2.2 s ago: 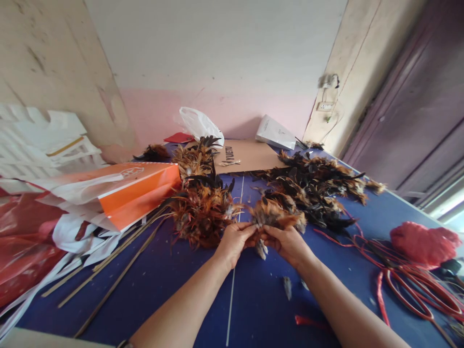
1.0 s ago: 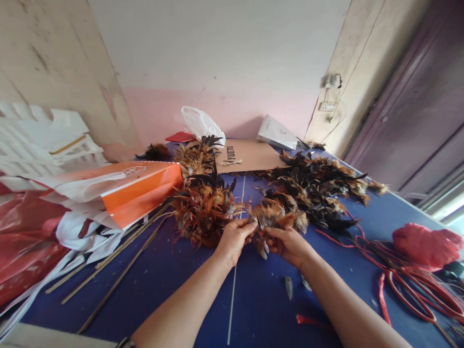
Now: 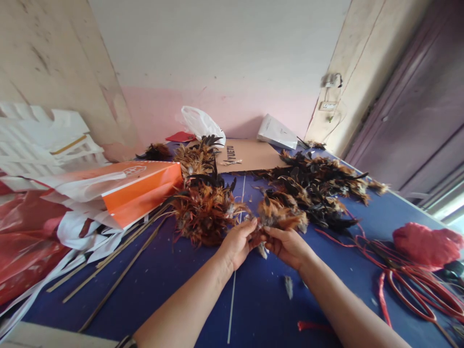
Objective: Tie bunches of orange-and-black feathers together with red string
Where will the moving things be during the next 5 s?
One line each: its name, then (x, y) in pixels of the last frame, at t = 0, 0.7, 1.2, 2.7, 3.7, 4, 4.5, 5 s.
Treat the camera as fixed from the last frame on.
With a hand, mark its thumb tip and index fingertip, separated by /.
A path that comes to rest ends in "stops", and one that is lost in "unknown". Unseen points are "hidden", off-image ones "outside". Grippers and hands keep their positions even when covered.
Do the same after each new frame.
left hand: (257, 220)/(260, 223) (257, 219)/(263, 220) (264, 226)/(262, 224) (256, 223)/(254, 226) (259, 224)/(257, 227) (262, 227)/(260, 232) (265, 231)/(262, 238) (260, 227)/(258, 229)
right hand: (265, 229)/(264, 226) (264, 230)/(263, 227) (265, 228)/(263, 224) (272, 222)/(272, 222) (263, 234)/(262, 233) (261, 237)/(262, 233) (261, 241)/(258, 238) (269, 225)/(270, 229)

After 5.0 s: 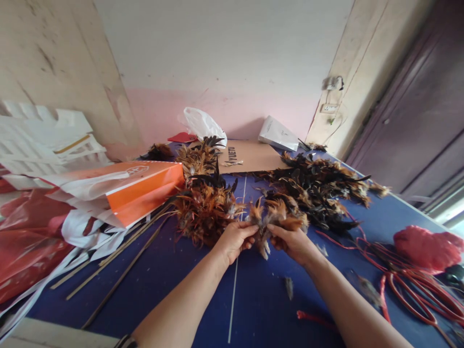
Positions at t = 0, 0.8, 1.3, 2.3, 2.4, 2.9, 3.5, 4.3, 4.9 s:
small bunch of orange-brown feathers: (276, 218) (270, 219) (270, 219) (268, 221) (266, 222) (266, 219) (262, 219) (262, 221) (258, 223)
left hand: (261, 228)/(259, 230) (264, 230)/(262, 235) (264, 232)/(263, 235) (269, 236)/(269, 240) (270, 238)/(269, 241) (262, 230)/(261, 231) (265, 233)/(264, 232) (262, 232)/(262, 232) (268, 237)/(265, 237)
right hand: (270, 226)/(271, 229) (267, 228)/(271, 232) (266, 228)/(270, 232) (267, 228)/(271, 231) (267, 228)/(269, 232) (269, 232)/(266, 228) (267, 227)/(271, 231) (271, 232)/(272, 235) (263, 232)/(266, 238)

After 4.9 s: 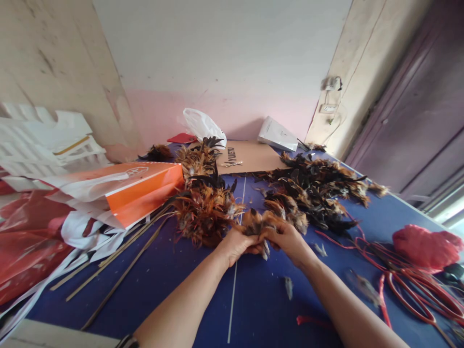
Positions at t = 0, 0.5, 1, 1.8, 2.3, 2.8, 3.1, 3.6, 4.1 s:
small bunch of orange-brown feathers: (257, 223) (257, 217) (256, 222) (240, 213) (242, 214) (245, 216) (241, 216) (243, 217) (250, 219)
left hand: (267, 237)/(264, 237) (261, 231)/(259, 228) (267, 236)/(265, 235) (251, 224)/(252, 224) (250, 224)/(253, 225) (254, 228)/(256, 229) (250, 223)/(253, 223) (254, 228)/(254, 227) (261, 232)/(260, 231)
right hand: (262, 232)/(265, 239) (270, 224)/(266, 227) (266, 223)/(263, 229) (261, 236)/(258, 229) (264, 236)/(254, 223) (263, 236)/(254, 235) (264, 232)/(262, 235) (281, 214)/(282, 221) (274, 221)/(273, 217)

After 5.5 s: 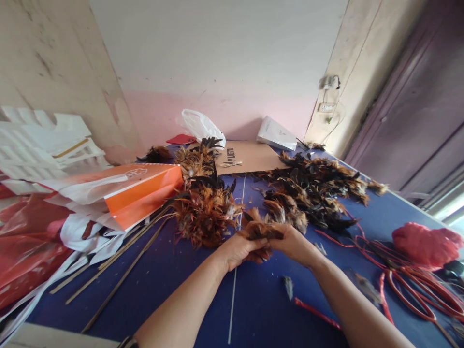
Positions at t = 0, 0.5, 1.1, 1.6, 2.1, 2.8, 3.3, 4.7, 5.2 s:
small bunch of orange-brown feathers: (259, 231) (256, 228) (259, 230) (262, 227) (267, 222) (253, 222) (243, 217) (254, 218) (258, 221)
left hand: (268, 241)/(270, 244) (267, 234)/(270, 236) (270, 243)/(269, 253) (272, 244)/(269, 251) (268, 238)/(273, 248) (259, 228)/(263, 229) (254, 223)/(258, 223) (262, 227)/(266, 230) (269, 236)/(271, 240)
right hand: (266, 243)/(260, 241) (264, 228)/(266, 234) (259, 245)/(258, 236) (264, 232)/(264, 233) (263, 228)/(272, 234) (261, 241)/(260, 226) (264, 234)/(262, 228) (269, 221)/(266, 222) (278, 217)/(276, 222)

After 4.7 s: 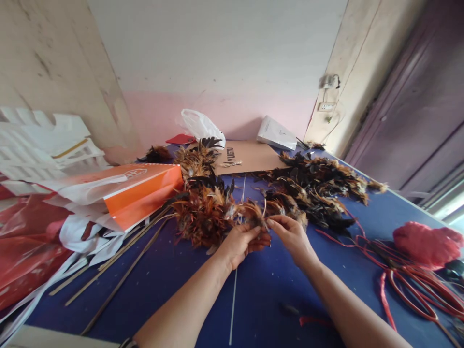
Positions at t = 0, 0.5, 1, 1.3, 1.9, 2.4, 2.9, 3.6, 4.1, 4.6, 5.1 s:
small bunch of orange-brown feathers: (254, 218) (259, 221) (251, 217) (252, 217) (250, 215) (237, 212) (229, 211) (244, 214) (256, 216) (251, 217) (246, 211)
left hand: (262, 227)/(266, 230) (269, 236)/(272, 240) (258, 224)/(262, 227) (261, 227)/(265, 228) (259, 224)/(263, 224) (238, 215)/(240, 214) (238, 215)/(240, 214) (254, 221)/(257, 222) (261, 229)/(264, 231) (260, 229)/(260, 230) (255, 221)/(258, 220)
right hand: (270, 221)/(267, 222) (278, 217)/(277, 222) (261, 239)/(262, 214) (263, 238)/(265, 212) (263, 235)/(266, 212) (274, 216)/(271, 217) (255, 210)/(256, 207) (268, 212)/(270, 217) (264, 218)/(263, 222) (264, 219)/(262, 220) (256, 224)/(255, 235)

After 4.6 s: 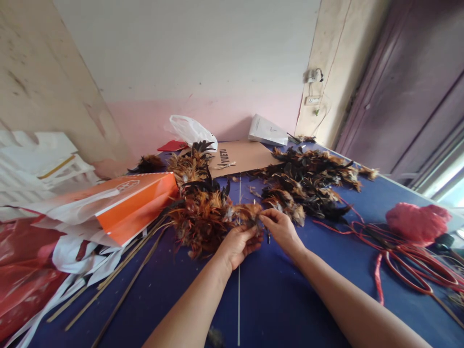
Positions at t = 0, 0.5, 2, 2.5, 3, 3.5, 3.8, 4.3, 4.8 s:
small bunch of orange-brown feathers: (249, 217) (242, 211) (221, 208) (226, 212) (234, 212) (242, 215) (243, 214) (243, 212) (248, 217)
left hand: (258, 227)/(259, 228) (252, 220)/(256, 219) (234, 213)/(236, 211) (239, 216)/(240, 214) (247, 220)/(250, 220) (253, 222)/(255, 221) (254, 221)/(255, 219) (252, 222)/(252, 219) (258, 226)/(261, 228)
right hand: (261, 216)/(260, 218) (254, 223)/(254, 234) (268, 218)/(265, 220) (255, 220)/(258, 221) (262, 216)/(266, 221) (259, 226)/(261, 231) (256, 224)/(260, 231) (258, 222)/(262, 228) (261, 226)/(263, 230)

